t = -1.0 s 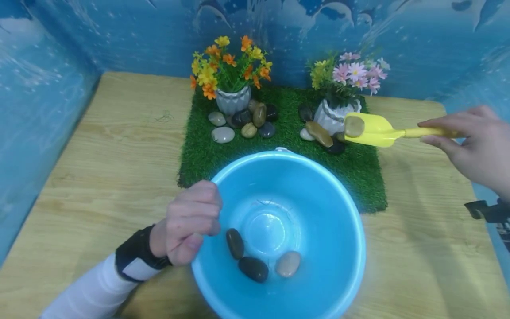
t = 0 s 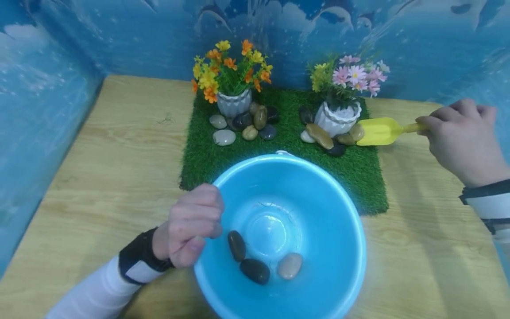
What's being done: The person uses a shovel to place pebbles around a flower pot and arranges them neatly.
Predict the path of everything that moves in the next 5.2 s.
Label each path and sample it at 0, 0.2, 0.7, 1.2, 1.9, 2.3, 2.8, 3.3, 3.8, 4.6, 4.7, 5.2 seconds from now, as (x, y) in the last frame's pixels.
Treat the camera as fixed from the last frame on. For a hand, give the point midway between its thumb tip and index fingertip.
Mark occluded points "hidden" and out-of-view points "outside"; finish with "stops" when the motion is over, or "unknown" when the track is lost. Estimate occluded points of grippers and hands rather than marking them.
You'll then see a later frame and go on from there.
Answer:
yellow toy shovel: (389, 130) (394, 130) (350, 165) (281, 220) (276, 251) (269, 249) (295, 200) (351, 128) (342, 140) (336, 127) (336, 127) (330, 139)
light grey pebble: (289, 266) (289, 266) (289, 266) (289, 266) (278, 280) (256, 282) (265, 227) (322, 124) (322, 131) (288, 123) stops

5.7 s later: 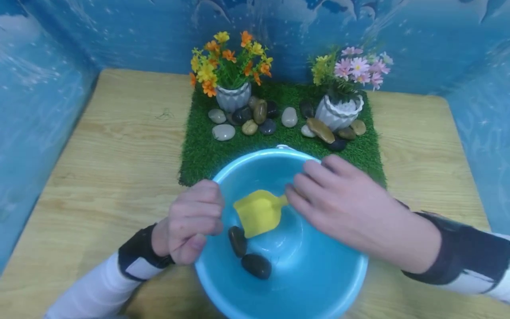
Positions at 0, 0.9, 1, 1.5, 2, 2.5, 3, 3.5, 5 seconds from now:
yellow toy shovel: (308, 167) (264, 226) (263, 226) (261, 227) (260, 234) (268, 243) (302, 216) (361, 152) (373, 144)
oblong brown pebble: (237, 241) (236, 240) (236, 241) (235, 241) (237, 249) (237, 265) (261, 237) (325, 148) (339, 131)

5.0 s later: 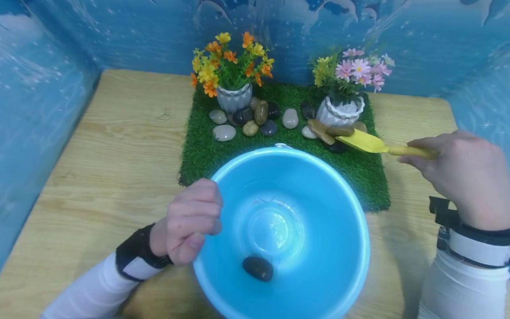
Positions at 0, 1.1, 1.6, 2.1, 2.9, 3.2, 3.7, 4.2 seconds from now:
yellow toy shovel: (375, 145) (388, 148) hidden hidden (270, 248) (271, 246) (289, 240) (336, 138)
oblong brown pebble: (340, 131) (345, 160) stops
large dark grey pebble: (257, 269) (257, 269) (257, 269) (257, 269) (257, 273) (255, 278) (263, 269) (303, 137)
right hand: (409, 151) (432, 155) unknown

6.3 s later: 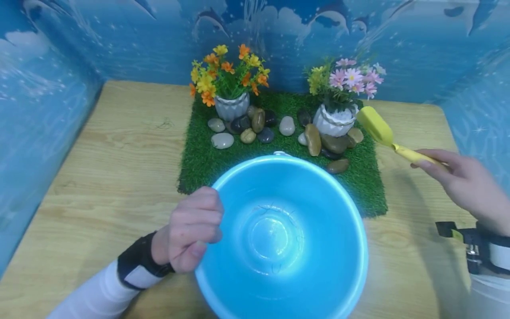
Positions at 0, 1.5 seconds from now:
yellow toy shovel: (385, 136) (393, 158)
right hand: (416, 157) (399, 185)

